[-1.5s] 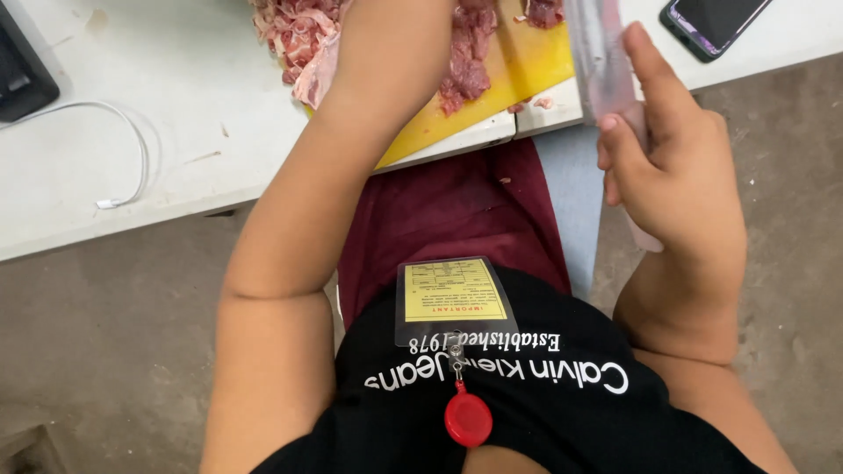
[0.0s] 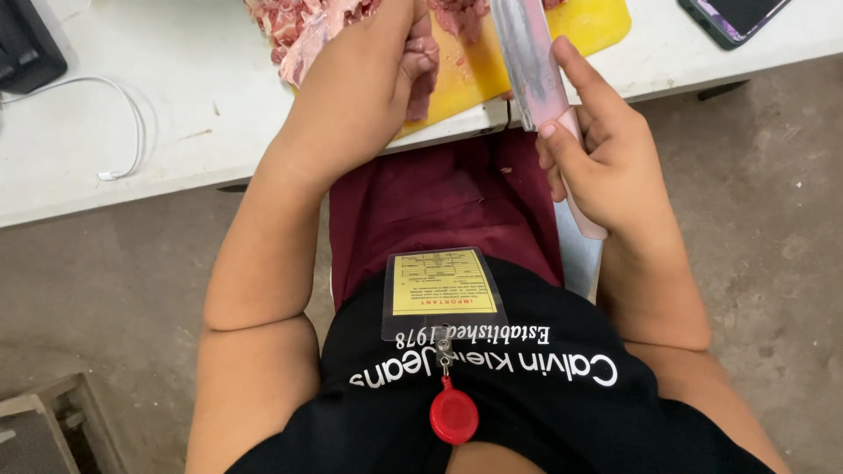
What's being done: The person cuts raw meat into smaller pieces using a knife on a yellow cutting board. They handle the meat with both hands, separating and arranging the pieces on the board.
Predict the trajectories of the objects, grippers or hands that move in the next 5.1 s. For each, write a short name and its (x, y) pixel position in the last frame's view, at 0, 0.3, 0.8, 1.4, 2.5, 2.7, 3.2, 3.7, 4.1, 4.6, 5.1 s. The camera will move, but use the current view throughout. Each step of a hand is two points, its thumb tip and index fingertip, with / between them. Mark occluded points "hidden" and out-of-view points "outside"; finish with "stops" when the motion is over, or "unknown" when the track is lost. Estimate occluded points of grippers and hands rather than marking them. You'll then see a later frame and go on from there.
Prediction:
pink-handled kitchen knife: (540, 86) (544, 84) (573, 118) (576, 112) (486, 97) (478, 94) (480, 122) (472, 129) (470, 98) (465, 95) (461, 98)
flat piece of red meat: (421, 72) (446, 63) (422, 44) (415, 38) (431, 49) (433, 55) (434, 66) (433, 72) stops
left hand: (406, 66)/(414, 52) (446, 38)/(451, 17) (413, 78)/(409, 37) (407, 53)/(397, 67) (429, 57)/(427, 18) (429, 66)/(420, 25) (427, 68)/(417, 25) (424, 69)/(416, 28) (426, 73)/(418, 29) stops
right hand: (548, 129)/(561, 44) (541, 132)/(579, 33) (736, 129)/(625, 31) (709, 134)/(613, 25) (497, 134)/(496, 60) (490, 127)/(485, 52) (496, 166)/(485, 88) (488, 177)/(481, 104) (473, 127)/(466, 57) (466, 126)/(459, 63) (460, 129)/(453, 71)

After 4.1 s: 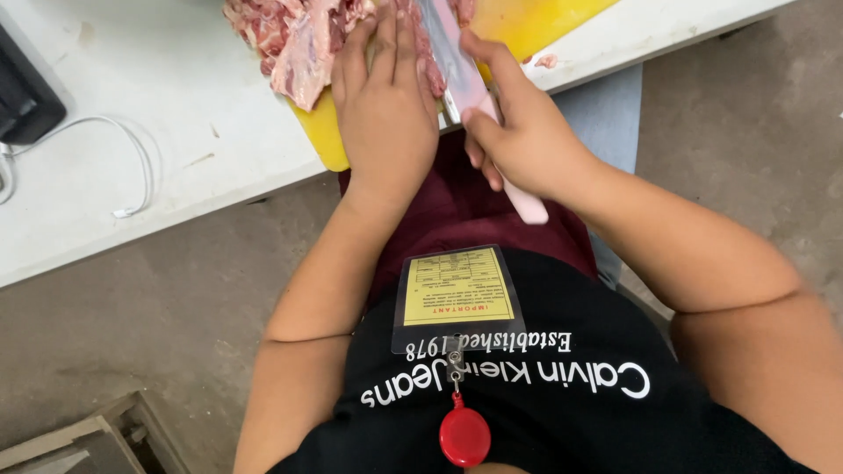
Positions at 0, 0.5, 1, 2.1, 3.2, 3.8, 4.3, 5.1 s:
pink-handled kitchen knife: (468, 86) (462, 83) (458, 87) (446, 124) (474, 104) (503, 96) (460, 96) (444, 87)
flat piece of red meat: (428, 59) (425, 62) (424, 63) (347, 76) (353, 84) (411, 61) (400, 65) (399, 68)
left hand: (419, 64)/(404, 18) (417, 68)/(406, 18) (415, 69)/(408, 17) (363, 90)/(360, 69) (328, 67)/(343, 41) (403, 79)/(398, 71) (398, 80)/(396, 50) (393, 73)/(396, 59)
right hand: (475, 116)/(459, 42) (467, 116)/(451, 49) (461, 120)/(446, 59) (517, 171)/(446, 153) (526, 167)/(498, 104) (529, 136)/(521, 62) (478, 124)/(465, 58) (461, 115)/(437, 58)

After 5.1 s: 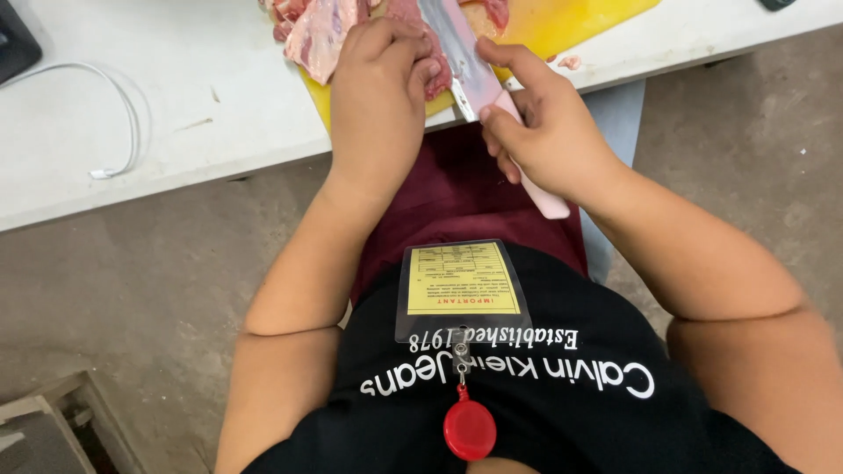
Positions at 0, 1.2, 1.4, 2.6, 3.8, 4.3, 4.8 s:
pink-handled kitchen knife: (477, 82) (492, 126) (497, 111) (649, 34) outside outside outside
flat piece of red meat: (431, 57) (409, 57) (409, 59) outside hidden hidden hidden
left hand: (424, 60)/(429, 47) (389, 76)/(395, 48) (378, 80)/(382, 49) (485, 19)/outside unknown
right hand: (491, 112)/(472, 51) (517, 175)/(501, 102) (523, 161)/(507, 91) (647, 87)/outside outside outside outside

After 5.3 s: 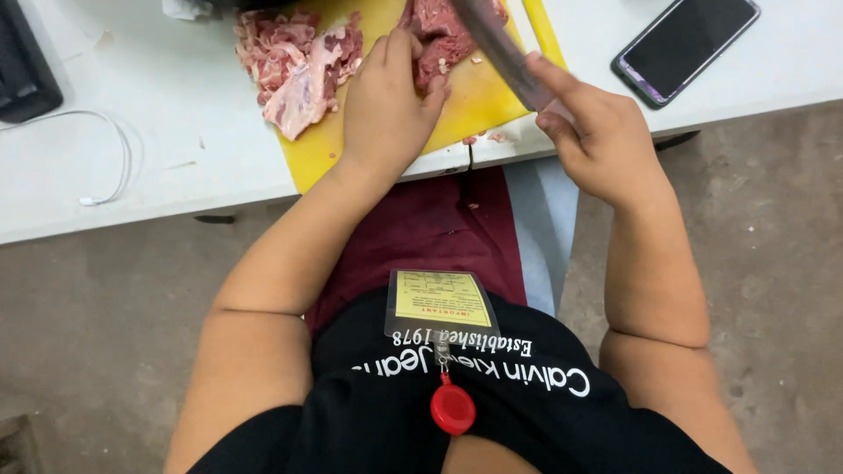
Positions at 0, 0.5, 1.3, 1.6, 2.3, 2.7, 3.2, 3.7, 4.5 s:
pink-handled kitchen knife: (520, 75) (503, 56) (545, 80) (535, 113) (471, 116) (465, 121) (576, 108) (501, 126) (455, 125)
large chunk of red meat: (450, 26) (464, 14) (461, 23) stops
small lump of red meat: hidden hidden hidden (424, 101) (431, 96) (431, 105) (443, 100) (426, 100) (448, 79)
left hand: (439, 84)/(416, 59) (448, 76)/(427, 60) (440, 89)/(432, 77) (401, 104)/(395, 124) (415, 108)/(417, 95) (425, 112)/(427, 106) (428, 95)/(456, 70) (395, 116)/(419, 84) (451, 91)/(440, 81)
right hand: (550, 119)/(534, 61) (599, 79)/(523, 59) (618, 109)/(567, 74) (584, 144)/(556, 95) (486, 154)/(480, 85) (486, 164)/(478, 97) (583, 152)/(595, 57) (509, 182)/(519, 110) (501, 205)/(487, 148)

